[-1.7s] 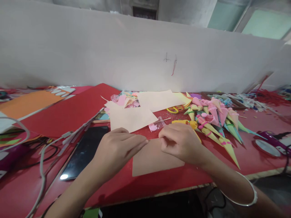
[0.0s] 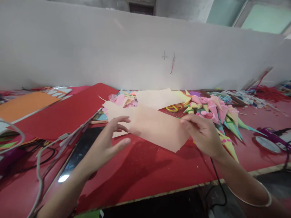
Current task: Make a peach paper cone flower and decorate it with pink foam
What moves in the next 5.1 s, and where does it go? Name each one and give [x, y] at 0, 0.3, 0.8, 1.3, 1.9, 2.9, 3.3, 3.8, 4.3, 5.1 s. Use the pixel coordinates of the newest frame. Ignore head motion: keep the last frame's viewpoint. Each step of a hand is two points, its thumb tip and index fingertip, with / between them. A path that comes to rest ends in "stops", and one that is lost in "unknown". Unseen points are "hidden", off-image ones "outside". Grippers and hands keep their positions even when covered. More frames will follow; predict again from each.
peach paper piece: [157, 127] [154, 130] [153, 146] [156, 154] [152, 156] [151, 148] [156, 151] [158, 156] [155, 147] [163, 142]
left hand: [126, 135]/[128, 124] [139, 138]/[134, 150] [164, 170]/[152, 161] [166, 180]/[157, 168] [149, 165]/[147, 169] [144, 118]/[147, 124] [138, 117]/[132, 130] [137, 116]/[130, 132] [134, 113]/[130, 128] [135, 125]/[119, 137]
right hand: [183, 121]/[182, 128] [178, 123]/[179, 119] [148, 187]/[151, 156] [149, 192]/[154, 163] [157, 161]/[153, 160] [171, 136]/[171, 145] [180, 126]/[175, 134] [176, 127]/[178, 139] [174, 129]/[168, 134] [183, 122]/[181, 133]

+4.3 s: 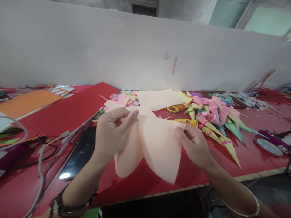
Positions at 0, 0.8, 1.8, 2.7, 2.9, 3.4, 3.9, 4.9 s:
peach paper piece: [156, 145] [164, 141] [168, 130] [138, 111] [142, 114] [146, 126] [169, 116] [197, 110]
peach paper half sheet: hidden [130, 159] [130, 142] [115, 137] [113, 138] [107, 140] [122, 109] [126, 82]
left hand: [136, 112]/[131, 126] [137, 123]/[120, 135] [119, 133]/[120, 136] [115, 110]/[118, 108] [115, 114]/[118, 116] [112, 116]/[106, 122] [115, 82]/[108, 98] [107, 72]/[112, 78]
right hand: [175, 128]/[169, 133] [184, 122]/[181, 132] [186, 120]/[181, 129] [165, 130]/[172, 105] [163, 127]/[168, 103] [166, 124]/[162, 105] [179, 108]/[174, 113] [203, 122]/[199, 118]

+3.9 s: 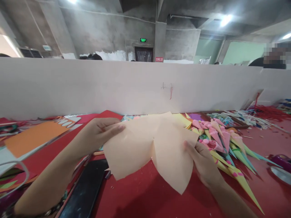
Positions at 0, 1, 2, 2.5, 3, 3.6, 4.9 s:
peach paper piece: [173, 154] [199, 143] [171, 188] [168, 191] [168, 192] [169, 191] [168, 186]
peach paper half sheet: [129, 148] [131, 116] [136, 149] stops
left hand: [124, 126]/[117, 139] [117, 110]/[120, 114] [163, 209]/[164, 171] [170, 205]/[164, 169] [170, 206]/[164, 170] [171, 210]/[163, 170] outside/[173, 198]
right hand: [181, 144]/[178, 147] [208, 157]/[203, 152] [187, 198]/[183, 205] [167, 185]/[169, 187] [163, 180]/[169, 182] [162, 176]/[167, 179] [162, 172]/[167, 179]

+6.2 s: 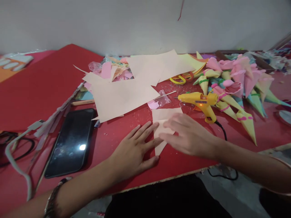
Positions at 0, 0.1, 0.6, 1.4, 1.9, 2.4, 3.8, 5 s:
peach paper piece: [163, 127] [165, 126] [166, 127] [164, 126] [163, 127] [167, 126] [159, 132] [156, 134]
left hand: [159, 159]/[165, 138] [159, 159]/[165, 138] [158, 157]/[167, 136] [159, 158]/[164, 132] [161, 147]/[162, 127] [151, 127]/[152, 127] [150, 143]/[144, 146] [131, 158]/[146, 153]
right hand: [167, 139]/[162, 138] [169, 155]/[161, 152] [179, 146]/[172, 134] [180, 127]/[176, 119] [174, 128]/[166, 122] [182, 140]/[170, 118] [163, 138]/[165, 139] [176, 144]/[160, 144]

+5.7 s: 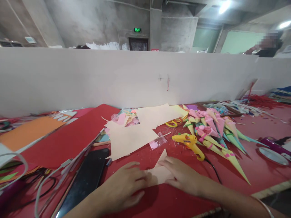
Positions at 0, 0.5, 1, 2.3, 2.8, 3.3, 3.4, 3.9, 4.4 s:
peach paper piece: [159, 171] [166, 160] [165, 146] [147, 129] [146, 126] [148, 122] [147, 119] [146, 119] [136, 111]
peach paper strip: hidden hidden hidden hidden [151, 124] [158, 120] [158, 118] [159, 117] [165, 107]
left hand: [143, 189]/[154, 187] [161, 150]/[163, 140] [154, 128]/[152, 137] [146, 105]/[139, 116] [144, 106]/[139, 116] [141, 105]/[136, 116] [141, 106]/[134, 116] [140, 107]/[131, 116] [128, 102]/[125, 111]
right hand: [167, 181]/[157, 167] [173, 152]/[164, 159] [172, 130]/[168, 126] [152, 111]/[159, 123] [152, 111]/[160, 121] [155, 110]/[163, 118] [158, 107]/[166, 116] [157, 106]/[167, 115] [170, 98]/[173, 110]

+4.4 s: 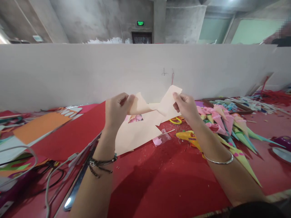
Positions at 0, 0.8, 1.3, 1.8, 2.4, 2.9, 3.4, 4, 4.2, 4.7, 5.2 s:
peach paper piece: [139, 106] [117, 97] [115, 98] [117, 92] [118, 93] [122, 96] [124, 98] [136, 110] [137, 110] [135, 102] [118, 94]
peach paper strip: [169, 102] [151, 108] [121, 115] [121, 115] [121, 115] [121, 115] [121, 115] hidden hidden hidden hidden
scissors with yellow and red handles: [176, 121] [176, 121] [176, 121] [176, 121] [175, 118] [185, 101] [181, 81] hidden [163, 104] [163, 105] [144, 117]
left hand: [130, 97]/[128, 107] [101, 92]/[104, 103] [105, 96]/[104, 102] [116, 101]/[113, 102] [116, 101]/[113, 105] [119, 104]/[116, 106] [119, 102]/[116, 107] [130, 111]/[124, 116] [128, 105]/[126, 106] [143, 104]/[139, 116] [128, 96]/[125, 110]
right hand: [174, 93]/[177, 106] [151, 103]/[156, 108] unknown

